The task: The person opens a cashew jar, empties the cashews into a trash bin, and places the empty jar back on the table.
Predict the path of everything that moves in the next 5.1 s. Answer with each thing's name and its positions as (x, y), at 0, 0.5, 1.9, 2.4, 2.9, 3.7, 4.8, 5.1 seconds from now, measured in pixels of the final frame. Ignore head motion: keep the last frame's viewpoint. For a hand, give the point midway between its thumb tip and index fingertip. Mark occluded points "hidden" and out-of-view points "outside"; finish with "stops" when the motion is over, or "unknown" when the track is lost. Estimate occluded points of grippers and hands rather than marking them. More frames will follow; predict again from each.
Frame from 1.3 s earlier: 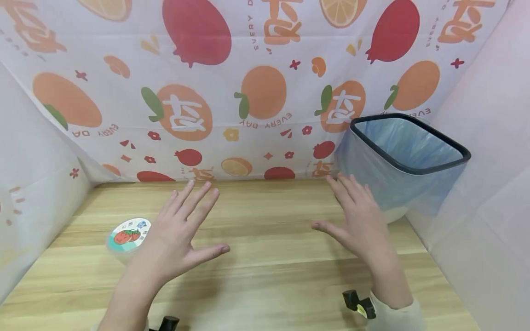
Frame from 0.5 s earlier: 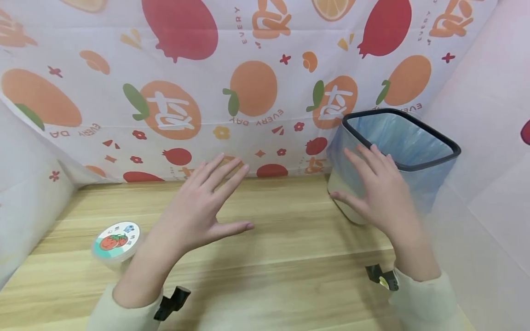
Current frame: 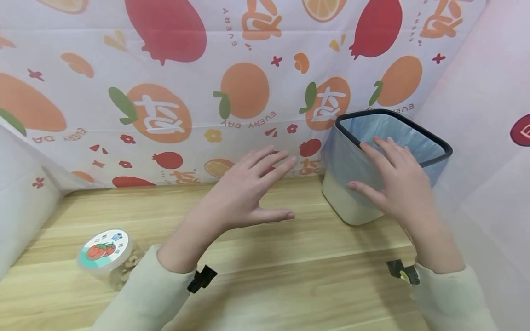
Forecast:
trash bin with blue liner: (379, 164) (379, 164) (379, 164) (385, 169) (382, 170) (363, 175) (320, 178) (314, 178)
left hand: (281, 188) (312, 185) (380, 172) (384, 170) (368, 167) (339, 170) (297, 176) (289, 178)
right hand: (343, 167) (360, 163) (396, 165) (392, 165) (386, 166) (366, 168) (325, 172) (318, 173)

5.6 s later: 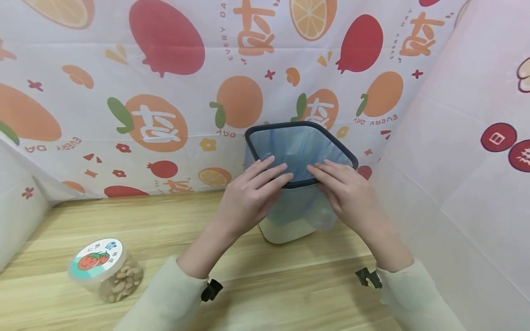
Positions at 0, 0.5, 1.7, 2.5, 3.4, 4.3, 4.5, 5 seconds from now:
trash bin with blue liner: (297, 181) (287, 183) (264, 186) (253, 187) (242, 188) (233, 189) stops
left hand: (272, 182) (258, 185) (230, 189) (211, 190) (190, 187) (177, 189) (177, 190) (165, 197)
right hand: (299, 177) (287, 179) (260, 183) (243, 186) (224, 190) (213, 193) stops

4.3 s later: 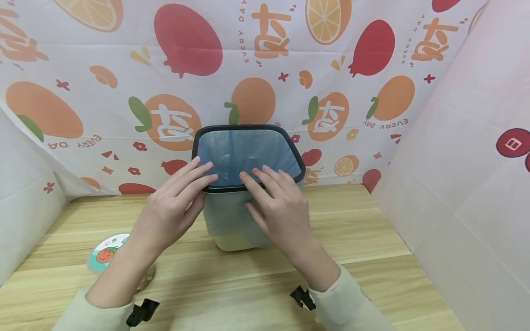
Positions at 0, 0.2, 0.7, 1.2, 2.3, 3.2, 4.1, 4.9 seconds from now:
left hand: (195, 185) (195, 185) (185, 191) (163, 206) (113, 239) (100, 247) (110, 255) (118, 255)
right hand: (228, 189) (228, 190) (229, 193) (221, 205) (166, 252) (132, 264) (114, 262) (107, 264)

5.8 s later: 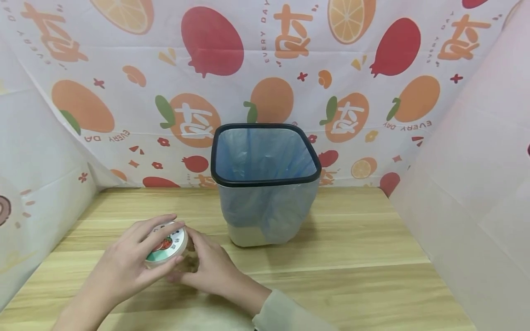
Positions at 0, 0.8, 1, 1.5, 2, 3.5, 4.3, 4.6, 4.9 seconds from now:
clear cashew jar: (174, 255) (218, 254) (227, 254) (239, 253) (242, 248) (259, 251) (261, 258) stops
round jar lid with printed label: (166, 244) (209, 245) (217, 244) (229, 237) (231, 232) (243, 242) (241, 249) stops
left hand: (167, 242) (212, 243) (220, 241) (231, 235) (235, 229) (246, 245) (249, 251) (248, 248) (245, 246)
right hand: (156, 251) (201, 251) (211, 252) (229, 245) (238, 245) (236, 253) (235, 262) (232, 260) (229, 255)

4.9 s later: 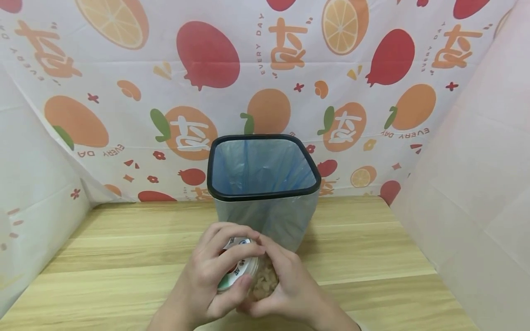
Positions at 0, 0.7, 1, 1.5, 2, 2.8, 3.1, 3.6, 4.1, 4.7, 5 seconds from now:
clear cashew jar: (256, 273) (253, 275) (254, 274) (256, 270) (261, 273) (262, 273) (263, 272) (265, 279) stops
left hand: (243, 262) (241, 254) (239, 250) (241, 245) (247, 263) (245, 257) (246, 254) (250, 270) (248, 269) (247, 262) (247, 268)
right hand: (226, 272) (227, 270) (228, 267) (229, 264) (230, 274) (228, 273) (229, 274) (233, 280) (231, 281) (229, 278) (237, 274)

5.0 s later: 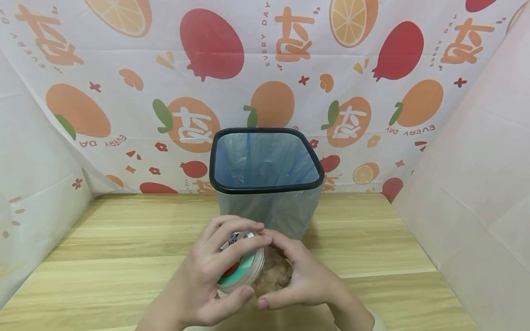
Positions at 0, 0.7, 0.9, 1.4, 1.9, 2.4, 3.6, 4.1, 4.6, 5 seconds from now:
left hand: (249, 262) (247, 266) (246, 258) (248, 269) (248, 275) (247, 257) (245, 256) (248, 269) (248, 266) (246, 254)

